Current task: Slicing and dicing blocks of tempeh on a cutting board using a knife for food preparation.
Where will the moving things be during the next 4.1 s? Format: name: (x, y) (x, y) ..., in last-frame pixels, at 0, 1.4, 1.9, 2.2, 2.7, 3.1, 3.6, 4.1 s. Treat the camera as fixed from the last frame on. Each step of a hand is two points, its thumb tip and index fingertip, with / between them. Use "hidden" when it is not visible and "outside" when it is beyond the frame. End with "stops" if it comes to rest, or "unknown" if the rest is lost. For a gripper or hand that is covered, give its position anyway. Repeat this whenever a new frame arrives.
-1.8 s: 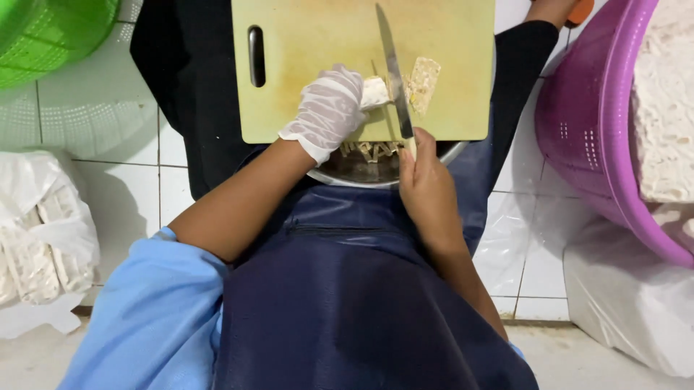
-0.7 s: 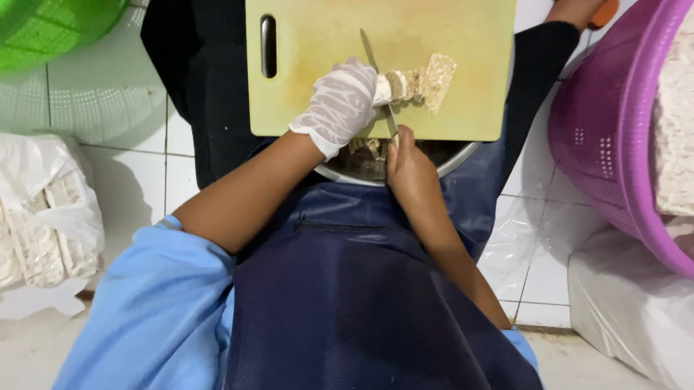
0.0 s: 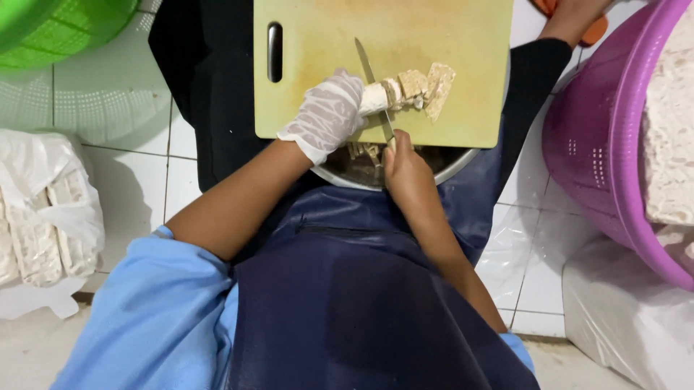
kitchen knife: (380, 100) (373, 97) (361, 106) (365, 89) (359, 97) (355, 95) (353, 99) (343, 102)
left hand: (363, 121)/(352, 97) (356, 109)/(348, 91) (356, 110)/(348, 93) (358, 112)/(348, 90) (353, 111)/(347, 91) (344, 110)/(343, 94) (347, 104)/(346, 91) (346, 100)/(341, 90)
right hand: (387, 152)/(395, 135) (384, 156)/(389, 136) (374, 156)/(379, 139) (377, 159)/(384, 138) (376, 156)/(376, 135) (371, 157)/(375, 137) (373, 150)/(374, 132) (362, 162)/(365, 141)

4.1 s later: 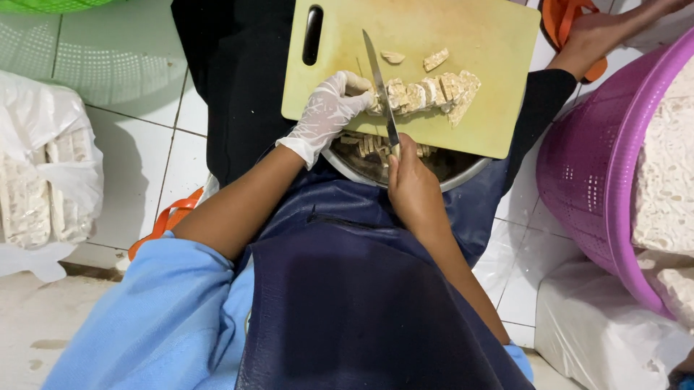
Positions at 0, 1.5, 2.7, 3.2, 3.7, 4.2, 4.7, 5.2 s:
kitchen knife: (383, 97) (453, 94) (479, 74) (439, 126) (443, 141) (411, 140) (449, 93) (427, 84)
small bundle of tempeh strips: (395, 97) (408, 94) (425, 93) (406, 134) (401, 151) (401, 151) (401, 151) hidden
flat tempeh slice: (464, 95) (464, 95) outside (398, 83) (398, 101) (391, 62) (412, 96) (417, 92)
left hand: (378, 97)/(373, 87) (388, 112)/(384, 78) (446, 4)/(439, 2) (391, 80)/(390, 78) (395, 96)/(391, 96) (386, 53)/(379, 46) (408, 106)/(408, 70) (403, 109)/(400, 86)
right hand: (393, 159)/(397, 139) (454, 157)/(459, 135) (483, 125)/(489, 102) (474, 170)/(468, 146) (469, 181)/(468, 158) (453, 175)/(445, 153) (443, 151)/(458, 118) (419, 149)/(436, 108)

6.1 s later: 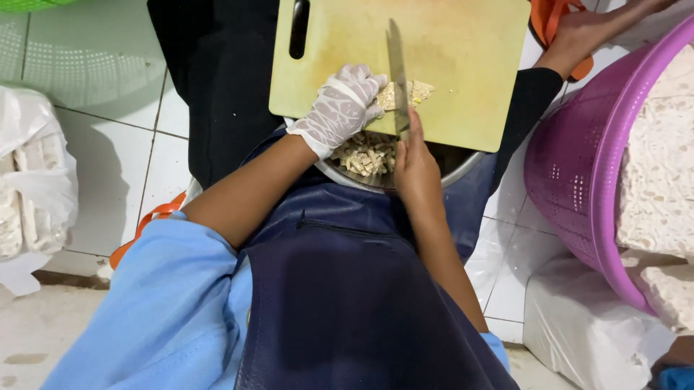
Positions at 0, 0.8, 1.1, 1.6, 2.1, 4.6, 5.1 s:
kitchen knife: (400, 87) (393, 89) (384, 84) (443, 77) (438, 182) hidden (446, 128)
yellow-green cutting board: (399, 61) (399, 61) (399, 61) (399, 61) (399, 61) (496, 106) (388, 81)
flat tempeh slice: (403, 94) (403, 93) (402, 93) (400, 90) (391, 152) hidden hidden
left hand: (381, 110)/(380, 85) (379, 105)/(370, 94) (378, 106)/(368, 97) (388, 109)/(385, 64) (352, 140)/(372, 97) unknown
right hand: (401, 145)/(415, 108) (395, 141)/(408, 105) (387, 143)/(399, 106) (442, 132)/(450, 112) (466, 213)/(459, 192) (494, 135)/(491, 120) (448, 165)/(455, 147)

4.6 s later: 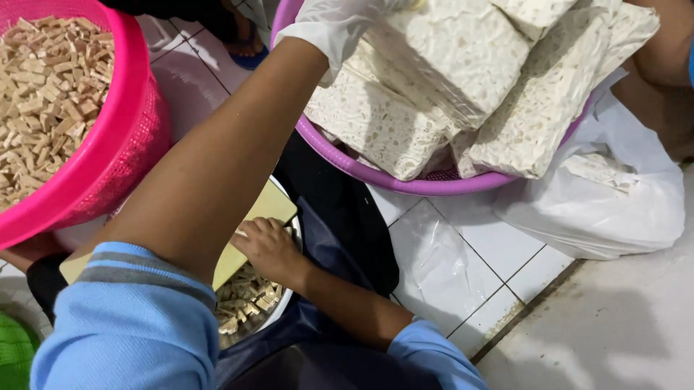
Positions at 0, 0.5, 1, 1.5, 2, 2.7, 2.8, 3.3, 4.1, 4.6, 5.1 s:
kitchen knife: hidden (257, 239) (240, 203) (195, 237) (177, 274) (198, 249) (199, 247) (184, 264) (179, 269) (183, 266) (181, 272)
yellow-green cutting board: (206, 236) (172, 280) (140, 277) (143, 290) stops
large white tempeh block: hidden (173, 202) (134, 286) (157, 291) (153, 308) (162, 290) (163, 288) (163, 292) (161, 293) (156, 298) (162, 296)
right hand: (240, 239)/(227, 236) (286, 255)/(280, 238) (262, 236)/(259, 207) (228, 260)/(216, 236) (221, 308)/(200, 278) (235, 282)/(215, 252) (236, 280)/(218, 250) (225, 302)/(206, 270) (223, 305)/(200, 272) (219, 296)/(201, 263) (224, 306)/(198, 273)

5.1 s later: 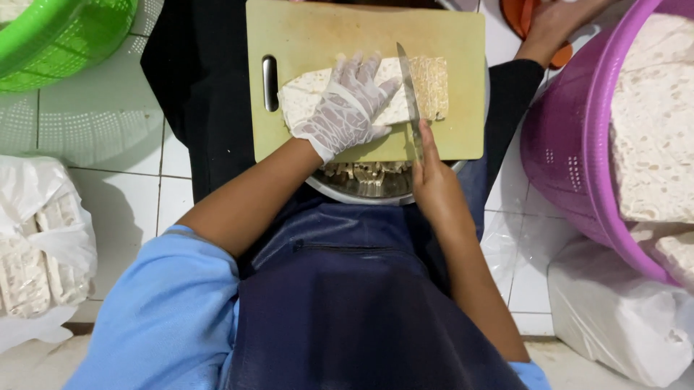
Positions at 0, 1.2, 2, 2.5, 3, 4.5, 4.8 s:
kitchen knife: (411, 103) (399, 101) (403, 102) (404, 99) (402, 101) (471, 131) (468, 126)
large white tempeh block: (345, 97) (338, 92) (340, 93) (338, 90) (336, 89) (320, 26) (320, 26)
stack of tempeh slices: hidden (426, 82) (426, 82) (426, 82) (426, 82) (491, 92) (446, 87)
left hand: (392, 128)/(396, 77) (388, 128)/(382, 80) (377, 128)/(384, 75) (377, 129)/(382, 73) (373, 128)/(380, 72) (452, 89)/(463, 78) (383, 87)/(419, 72)
right hand: (414, 164)/(423, 119) (403, 163)/(409, 115) (411, 161)/(415, 114) (409, 153)/(417, 111) (411, 164)/(417, 120) (457, 172)/(479, 138) (452, 167)/(476, 134)

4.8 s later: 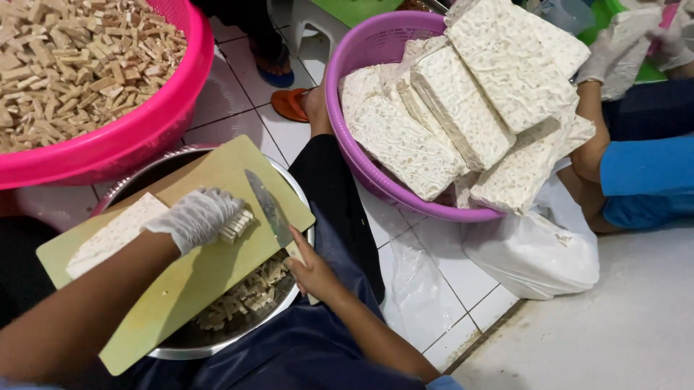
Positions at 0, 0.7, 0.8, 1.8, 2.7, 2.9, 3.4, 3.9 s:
kitchen knife: (279, 225) (276, 220) (279, 217) (280, 182) (290, 195) (290, 194) (266, 218) (262, 223)
yellow-green cutting board: (179, 249) (191, 240) (193, 236) (187, 218) (214, 228) stops
large white tempeh block: (117, 235) (117, 235) (131, 246) (116, 222) (135, 216) (129, 219) stops
stack of tempeh slices: (230, 220) (153, 252) (153, 252) (153, 252) (153, 252) (153, 252) (215, 231) (197, 247)
left hand: (218, 233)/(237, 206) (227, 247)/(210, 198) (200, 269)/(158, 204) (76, 253)/(31, 249) (163, 252)/(129, 184) (217, 241)/(191, 183) (252, 242)/(239, 205) (259, 243)/(226, 206)
right hand: (290, 261)/(291, 225) (287, 255)/(292, 224) (286, 254)/(293, 219) (294, 220)/(292, 191) (306, 234)/(302, 202) (305, 232)/(302, 201) (285, 259)/(282, 229) (283, 258)/(279, 231)

